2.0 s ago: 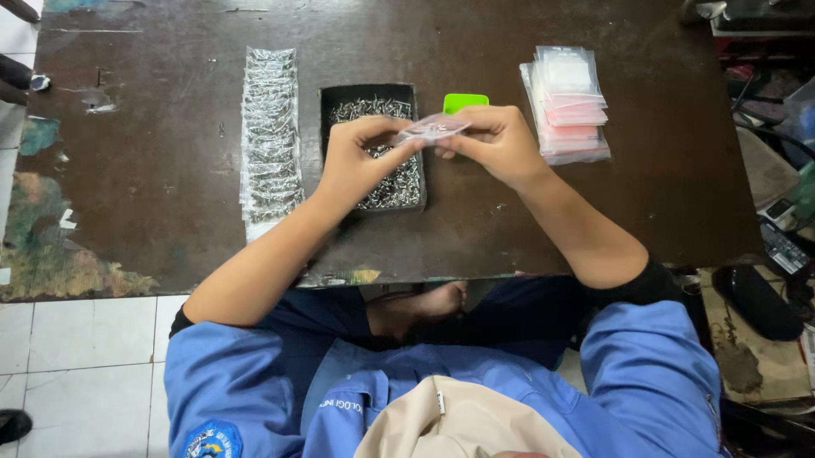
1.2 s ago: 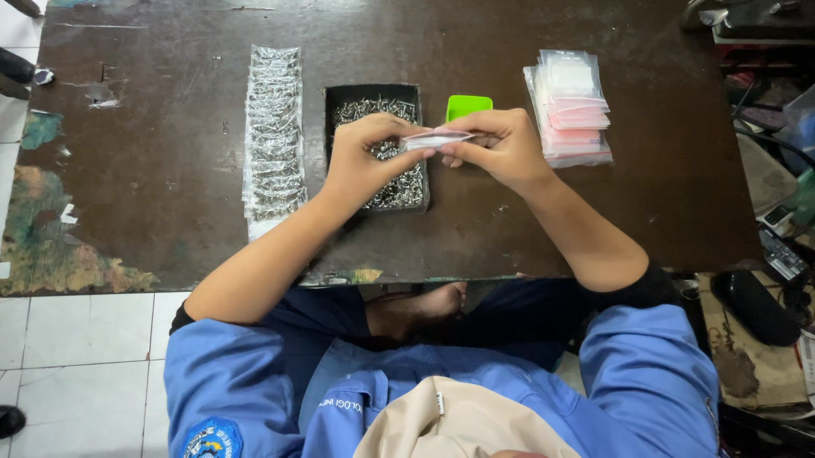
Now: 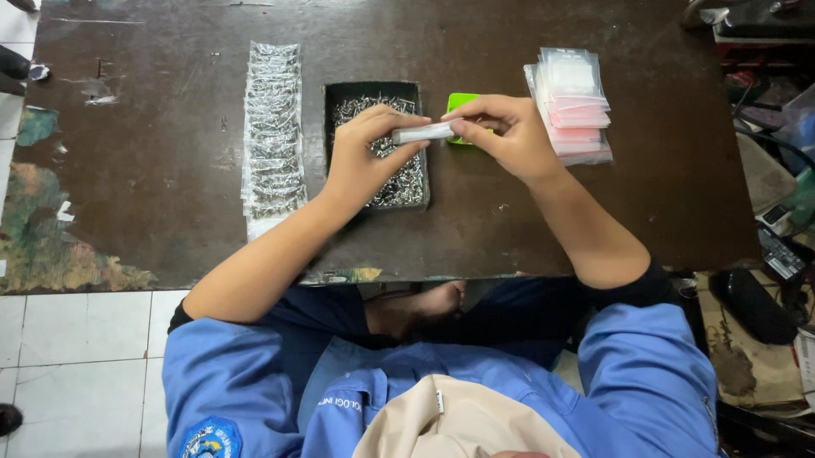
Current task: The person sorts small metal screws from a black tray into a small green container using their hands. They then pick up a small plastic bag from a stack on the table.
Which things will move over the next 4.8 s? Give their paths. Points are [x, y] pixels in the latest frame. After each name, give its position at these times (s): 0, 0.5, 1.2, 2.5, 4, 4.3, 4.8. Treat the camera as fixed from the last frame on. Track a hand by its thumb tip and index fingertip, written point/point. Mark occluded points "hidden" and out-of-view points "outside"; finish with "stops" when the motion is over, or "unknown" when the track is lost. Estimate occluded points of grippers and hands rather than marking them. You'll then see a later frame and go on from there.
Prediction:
small clear zip bag of screws: [425, 132] [426, 135] [429, 140] [430, 157] [430, 138] [433, 147] [437, 135]
left hand: [428, 143]/[426, 125] [427, 146]/[429, 128] [432, 150]/[428, 133] [435, 165]/[433, 137] [423, 140]/[418, 125] [423, 142]/[422, 126] [439, 166]/[430, 98]
right hand: [453, 124]/[449, 114] [454, 121]/[456, 120] [449, 131]/[453, 128] [430, 156]/[431, 151] [442, 130]/[442, 121] [446, 131]/[449, 126] [456, 125]/[456, 121]

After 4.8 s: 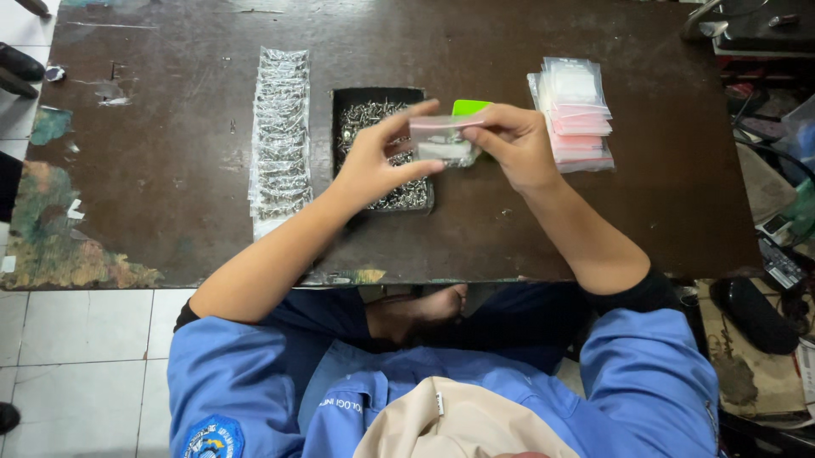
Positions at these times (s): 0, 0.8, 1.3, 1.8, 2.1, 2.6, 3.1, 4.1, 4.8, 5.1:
small clear zip bag of screws: [444, 140] [450, 124] [446, 122] [443, 131] [445, 131] [454, 150] [461, 153] [349, 200] [274, 239] [266, 244]
left hand: [445, 171]/[438, 104] [429, 142]/[428, 134] [434, 153]/[430, 132] [431, 152]/[432, 147] [431, 154]/[429, 151] [434, 148]/[439, 149] [415, 163]/[450, 129] [320, 193]/[320, 186] [245, 232]/[246, 232] [230, 232]/[242, 235]
right hand: [462, 131]/[462, 128] [462, 123]/[462, 124] [460, 120]/[458, 123] [449, 133]/[461, 137] [448, 137]/[460, 139] [452, 166]/[435, 119] [461, 136]/[466, 127] [379, 184]/[374, 180] [295, 221]/[305, 226] [297, 235]/[304, 234]

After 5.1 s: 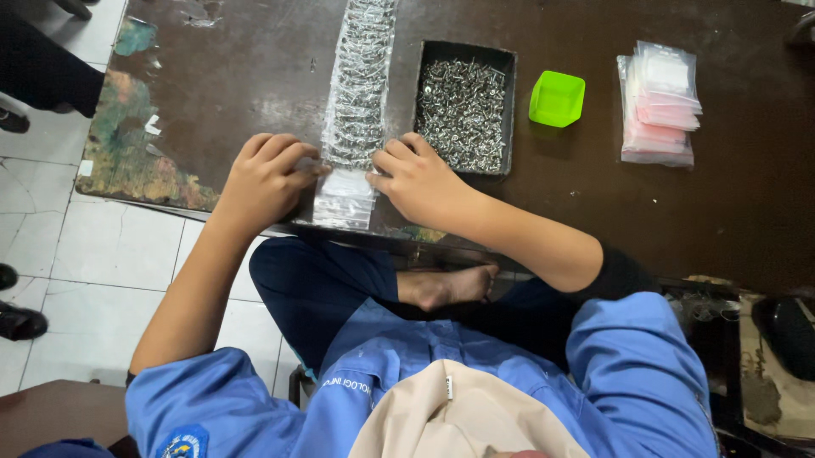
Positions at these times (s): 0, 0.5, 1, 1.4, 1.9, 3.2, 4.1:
small clear zip bag of screws: [345, 186] [364, 204] [371, 195] [370, 199] [374, 176] [370, 157] [399, 127]
small green plastic container: [556, 99] [556, 99] [556, 99] [556, 99] [556, 99] [556, 99] [551, 115]
left hand: [314, 168]/[321, 173] [386, 162]/[374, 110] [384, 150]/[360, 94] [391, 137]/[387, 89] [390, 111]/[389, 63] [389, 85]/[383, 41] [464, 76]/[466, 59]
right hand: [377, 181]/[383, 182] [466, 149]/[452, 142] [512, 128]/[505, 123] [512, 129]/[506, 122] [503, 140]/[495, 126] [502, 143]/[492, 132] [542, 141]/[547, 67]

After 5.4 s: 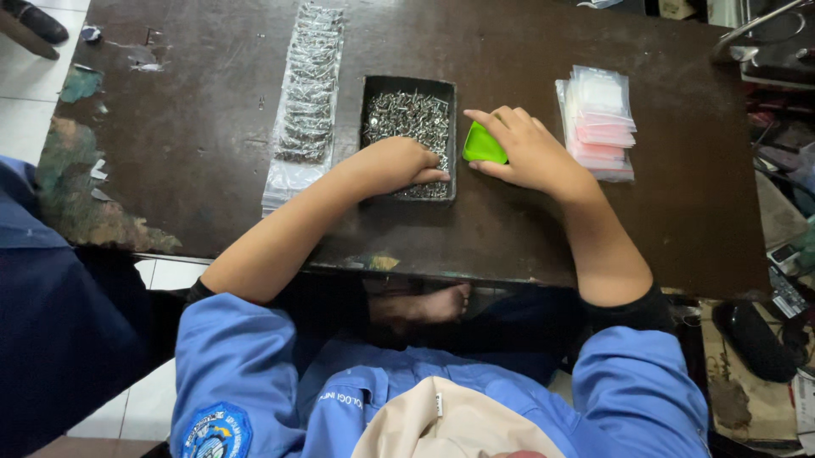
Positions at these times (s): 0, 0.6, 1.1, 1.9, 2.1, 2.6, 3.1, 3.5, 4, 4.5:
small green plastic container: [485, 142] [491, 142] [490, 144] [492, 144] [493, 144] [493, 147] [491, 161] [510, 165] stops
handful of small metal screws: hidden [393, 115] hidden hidden hidden hidden [396, 161] [401, 159] [403, 169] [409, 173]
left hand: [446, 173]/[423, 174] [401, 88]/[395, 107] [435, 107]/[451, 127] [431, 174]/[416, 166] [432, 171]/[412, 175] [454, 131]/[423, 161] [384, 137]/[393, 116] [391, 134]/[412, 106] [385, 133]/[405, 113] [389, 131]/[410, 121]
right hand: [474, 169]/[471, 115] [475, 166]/[471, 114] [475, 168]/[470, 115] [474, 171]/[475, 117] [475, 170]/[474, 118] [475, 174]/[475, 121] [471, 188]/[468, 128] [465, 136]/[465, 119] [406, 159]/[406, 156] [415, 168]/[407, 164]

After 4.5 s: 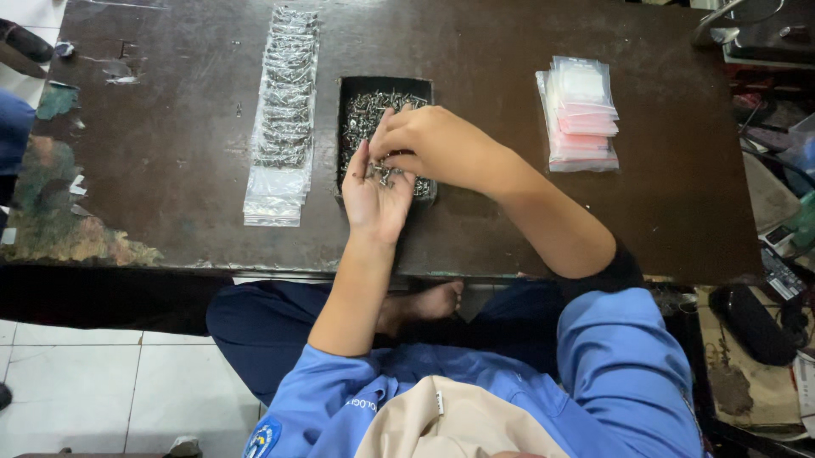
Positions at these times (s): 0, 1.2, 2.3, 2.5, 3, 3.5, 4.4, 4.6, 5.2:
left hand: [360, 131]/[379, 119] [365, 143]/[384, 122] [363, 146]/[383, 111] [363, 145]/[384, 111] [353, 138]/[378, 111] [358, 128]/[375, 125] [356, 144]/[370, 131] [357, 151]/[372, 134] [362, 144]/[383, 109]
right hand: [388, 166]/[380, 163] [400, 154]/[396, 153] [493, 124]/[472, 125] [476, 125]/[467, 122] [384, 164]/[375, 168] [382, 146]/[376, 150] [372, 154]/[368, 152] [376, 148]/[370, 148] [489, 104]/[467, 109]

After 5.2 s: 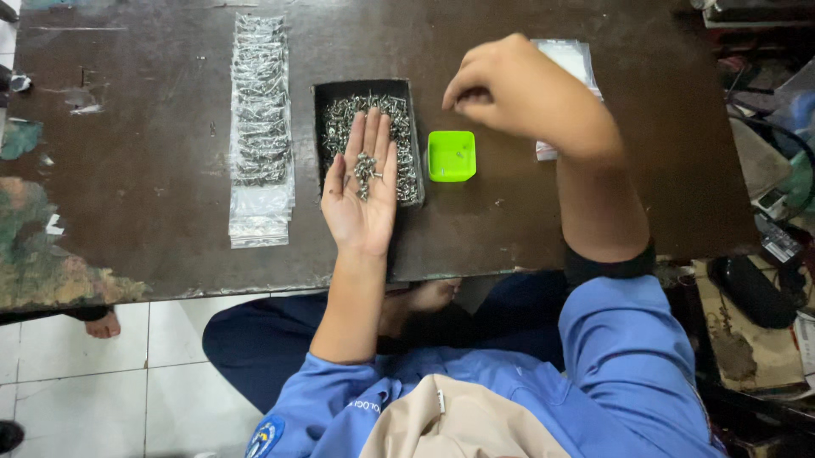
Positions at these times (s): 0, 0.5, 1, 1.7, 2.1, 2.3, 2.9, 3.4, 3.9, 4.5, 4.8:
small metal screw: hidden hidden hidden hidden hidden hidden hidden [377, 145] [457, 105] [482, 106] [464, 118]
left hand: [342, 155]/[360, 116] [339, 154]/[357, 116] [341, 154]/[357, 115] [332, 147]/[369, 118] [332, 149]/[357, 124] [336, 154]/[353, 142] [346, 154]/[367, 121] [342, 157]/[366, 122] [344, 155]/[369, 118] stops
right hand: [469, 102]/[447, 110] [490, 102]/[468, 107] [480, 106]/[470, 93] [363, 179]/[355, 167] [365, 157]/[364, 160] [363, 157]/[356, 162] [374, 153]/[372, 159] [380, 150]/[374, 151] [455, 117]/[448, 109] [480, 112]/[470, 109] [472, 124]/[464, 125]

